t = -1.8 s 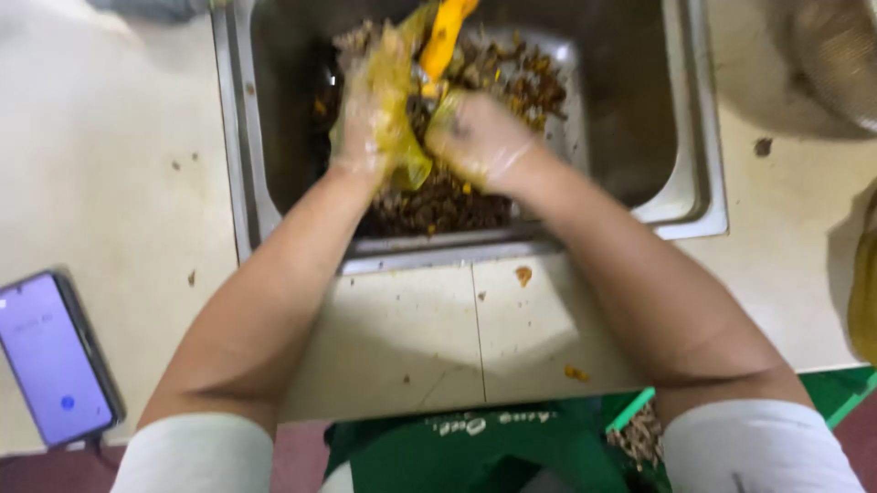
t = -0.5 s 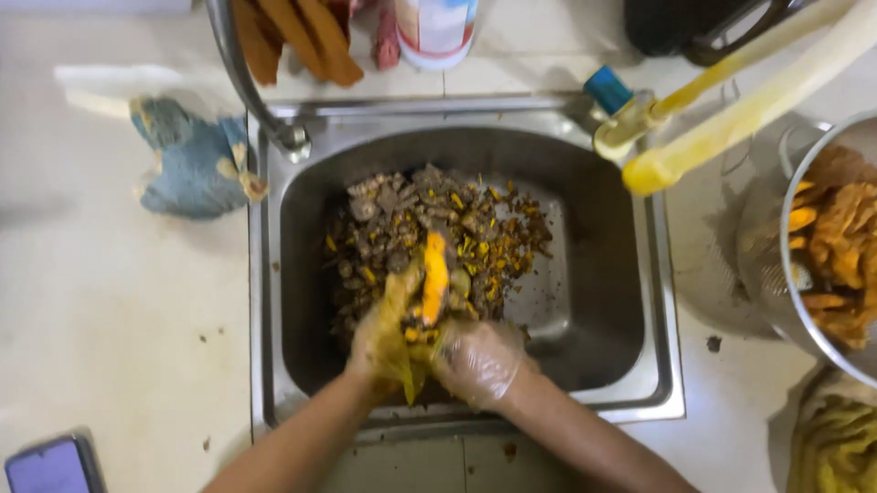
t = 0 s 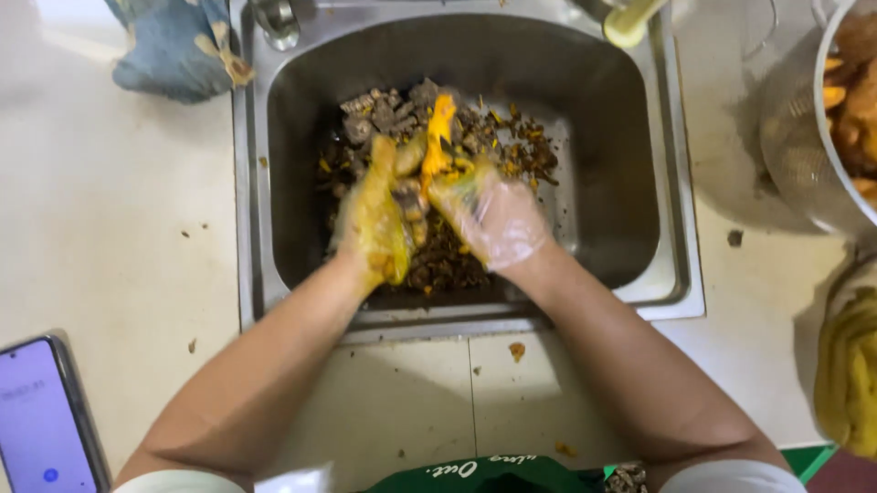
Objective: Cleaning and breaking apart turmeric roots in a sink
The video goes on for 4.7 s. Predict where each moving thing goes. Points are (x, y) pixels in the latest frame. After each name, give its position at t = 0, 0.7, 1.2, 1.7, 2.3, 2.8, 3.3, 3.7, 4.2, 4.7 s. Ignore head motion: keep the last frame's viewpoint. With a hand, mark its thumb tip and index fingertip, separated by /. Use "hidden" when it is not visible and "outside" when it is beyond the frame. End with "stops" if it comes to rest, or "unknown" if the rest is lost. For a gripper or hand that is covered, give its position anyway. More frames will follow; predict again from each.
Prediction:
partly peeled turmeric root: (436, 148) (420, 102) (412, 110) (418, 115) (393, 101) (418, 116) (416, 107) (404, 112) (405, 115) (395, 112)
small knife: (455, 159) (453, 137) (452, 121) hidden hidden (437, 123) (433, 134) (424, 144) (420, 146) (420, 171)
left hand: (379, 143)/(430, 144) (339, 58)/(437, 75) (374, 74)/(422, 69) (383, 73)/(433, 76) (371, 95)/(364, 94) (342, 115)/(422, 59) (431, 131)/(367, 76) (362, 86)/(400, 69) (349, 89)/(390, 98) (337, 69)/(378, 90)
right hand: (435, 192)/(466, 200) (397, 194)/(446, 186) (424, 145)/(453, 130) (402, 194)/(456, 216) (439, 146)/(482, 152) (416, 154)/(452, 133) (416, 159)/(449, 165) (415, 167)/(451, 178) (409, 175)/(443, 179) (422, 189)/(455, 194)

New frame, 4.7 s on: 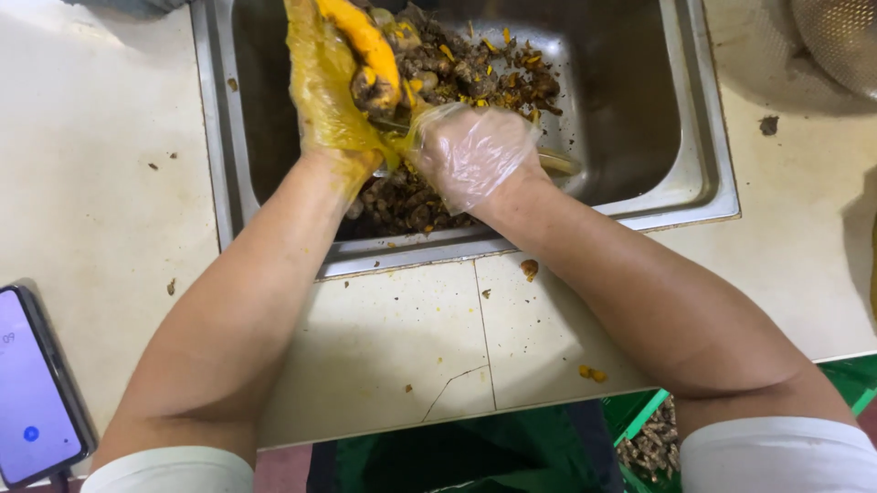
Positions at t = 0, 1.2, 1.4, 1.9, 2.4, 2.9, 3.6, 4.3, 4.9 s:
partly peeled turmeric root: (370, 52) (411, 104) (425, 73) (410, 67) (373, 49) (405, 62) (409, 59) (435, 63) (432, 59)
small knife: (408, 131) (460, 36) (514, 121) (464, 42) hidden hidden hidden hidden (423, 67)
left hand: outside/(349, 28) (413, 97)/(435, 60) (424, 69)/(423, 34) (403, 49)/(394, 43) (351, 21)/(328, 3) (393, 40)/(375, 30) (379, 24)/(369, 18) (390, 38)/(397, 33) (379, 38)/(378, 25)
right hand: (412, 151)/(449, 156) (428, 73)/(446, 58) (457, 22)/(453, 42) (434, 57)/(449, 108) (431, 55)/(454, 58) (444, 47)/(487, 62) (446, 32)/(458, 29) (418, 75)/(454, 132) (412, 80)/(449, 123)

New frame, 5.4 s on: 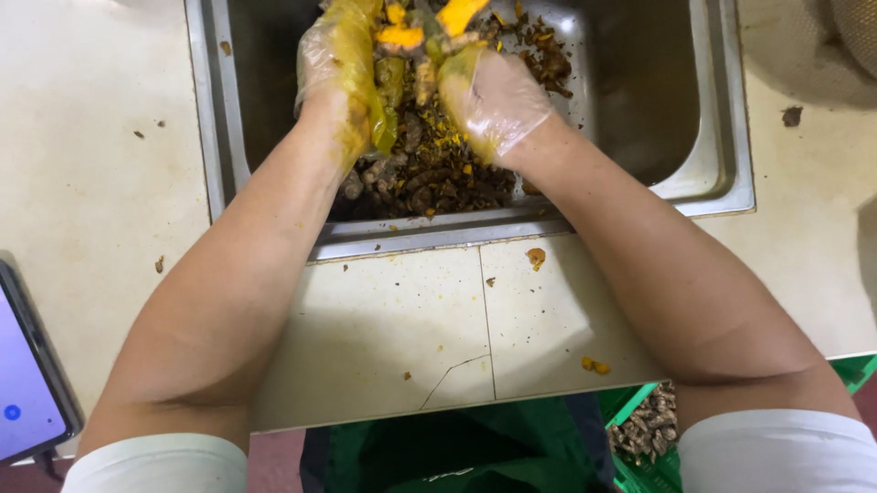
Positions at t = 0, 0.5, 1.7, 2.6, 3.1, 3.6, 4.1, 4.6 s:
small knife: (436, 36) (427, 63) (436, 31) hidden hidden hidden hidden hidden
left hand: outside/(374, 6) (354, 16)/(368, 14) (368, 9)/outside outside/(384, 28) (398, 24)/(413, 33) (404, 26)/(408, 43) (408, 23)/(410, 46) (411, 30)/(422, 47)
right hand: (459, 84)/(457, 107) (450, 97)/(428, 125) (464, 86)/(465, 115) (482, 32)/(488, 40) (438, 58)/(462, 79) (486, 66)/(472, 60) (487, 47)/(489, 54) (495, 39)/(495, 55)

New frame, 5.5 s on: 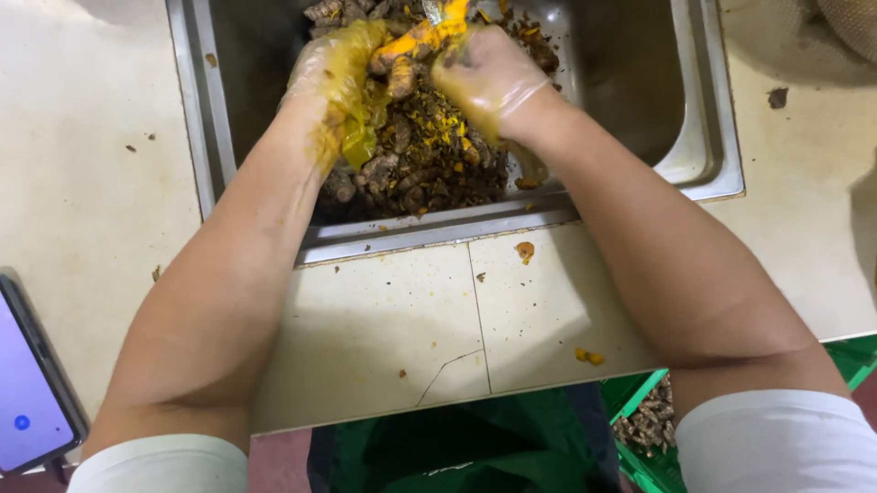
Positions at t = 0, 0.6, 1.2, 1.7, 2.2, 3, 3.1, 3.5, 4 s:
partly peeled turmeric root: (414, 44) (410, 27) (413, 23) (415, 32) (416, 34) (379, 20) (387, 19) (444, 42) (394, 43)
small knife: (438, 22) hidden hidden (412, 35) hidden hidden hidden (502, 98) hidden
left hand: (384, 36)/(396, 33) (389, 19)/(384, 50) (389, 29)/(390, 52) (390, 33)/(397, 39) (381, 12)/(393, 9) (363, 7)/(380, 40) (375, 11)/(375, 53) (430, 55)/(454, 56) outside/(397, 20)
right hand: (440, 83)/(446, 92) (422, 52)/(422, 21) (414, 61)/(410, 43) (433, 94)/(435, 86) (433, 82)/(431, 73) (429, 63)/(444, 66) unknown

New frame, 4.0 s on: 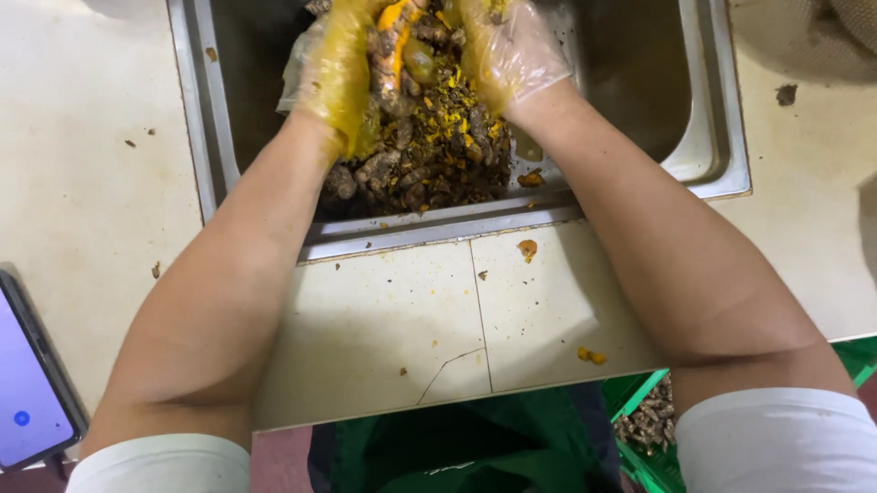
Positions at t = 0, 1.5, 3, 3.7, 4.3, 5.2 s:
partly peeled turmeric root: (396, 38) (411, 68) (409, 58) (404, 47) (403, 40) (414, 37)
left hand: outside/(399, 15) outside/(418, 23) outside/(404, 20) outside/(359, 43) outside (430, 75)/outside
right hand: outside/(471, 20) (411, 45)/(439, 96) (415, 27)/(440, 71) (427, 27)/(441, 13) (412, 43)/(427, 58) (460, 15)/(457, 21)

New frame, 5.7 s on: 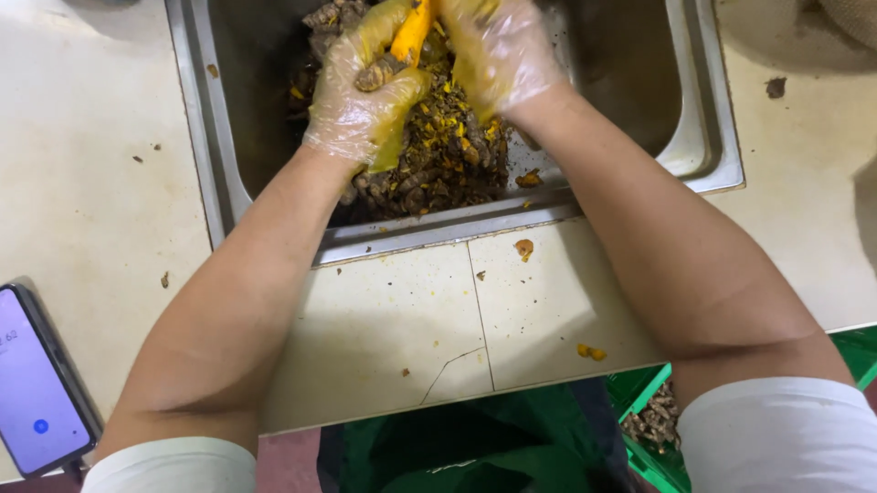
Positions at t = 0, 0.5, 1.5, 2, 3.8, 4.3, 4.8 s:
partly peeled turmeric root: (408, 38) (431, 48) (432, 51) (421, 51) (379, 56) (421, 50) (404, 63)
left hand: (420, 78)/(413, 7) (415, 87)/(437, 21) (432, 103)/(448, 22) (429, 94)/(428, 28) (375, 7)/(399, 26) (404, 18)/(429, 64) (413, 56)/(422, 53)
right hand: (449, 9)/(465, 21) outside/(493, 13) outside/(444, 6) (462, 30)/(457, 26) (456, 2)/outside (441, 4)/(426, 24) (474, 79)/(479, 50)

